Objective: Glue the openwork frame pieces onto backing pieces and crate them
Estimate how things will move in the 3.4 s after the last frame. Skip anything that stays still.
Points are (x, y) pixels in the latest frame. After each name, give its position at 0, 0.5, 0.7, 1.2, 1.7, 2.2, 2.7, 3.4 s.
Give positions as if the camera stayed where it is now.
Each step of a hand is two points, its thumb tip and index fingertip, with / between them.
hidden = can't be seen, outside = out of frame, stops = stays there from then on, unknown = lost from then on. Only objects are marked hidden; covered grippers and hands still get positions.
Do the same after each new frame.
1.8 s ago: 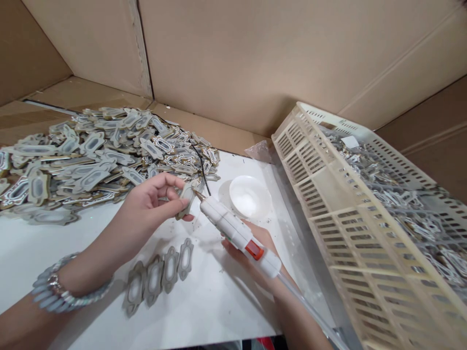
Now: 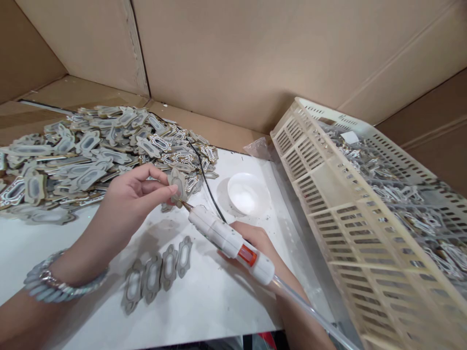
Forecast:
white hot glue gun: (226, 239) (226, 238) (226, 238) (228, 238) (227, 233) (233, 223) (257, 205) (259, 204)
gray ornate frame piece: (177, 187) (178, 187) (178, 187) (178, 187) (178, 185) (169, 161) hidden hidden
gray ornate frame piece: (184, 257) (184, 257) (184, 257) (184, 257) (184, 257) (184, 257) (184, 257) (194, 245)
left hand: (180, 188)/(166, 188) (181, 191)/(168, 189) (181, 192)/(169, 189) (180, 191)/(169, 189) (179, 186)/(168, 186) (170, 161)/(168, 159) (172, 222)/(195, 226) (188, 239)/(197, 246)
right hand: (222, 252)/(225, 255) (224, 252)/(228, 256) (225, 251)/(229, 256) (226, 252)/(234, 257) (230, 245)/(226, 248) (228, 233)/(230, 239) (237, 223)/(230, 215) (239, 220)/(230, 216)

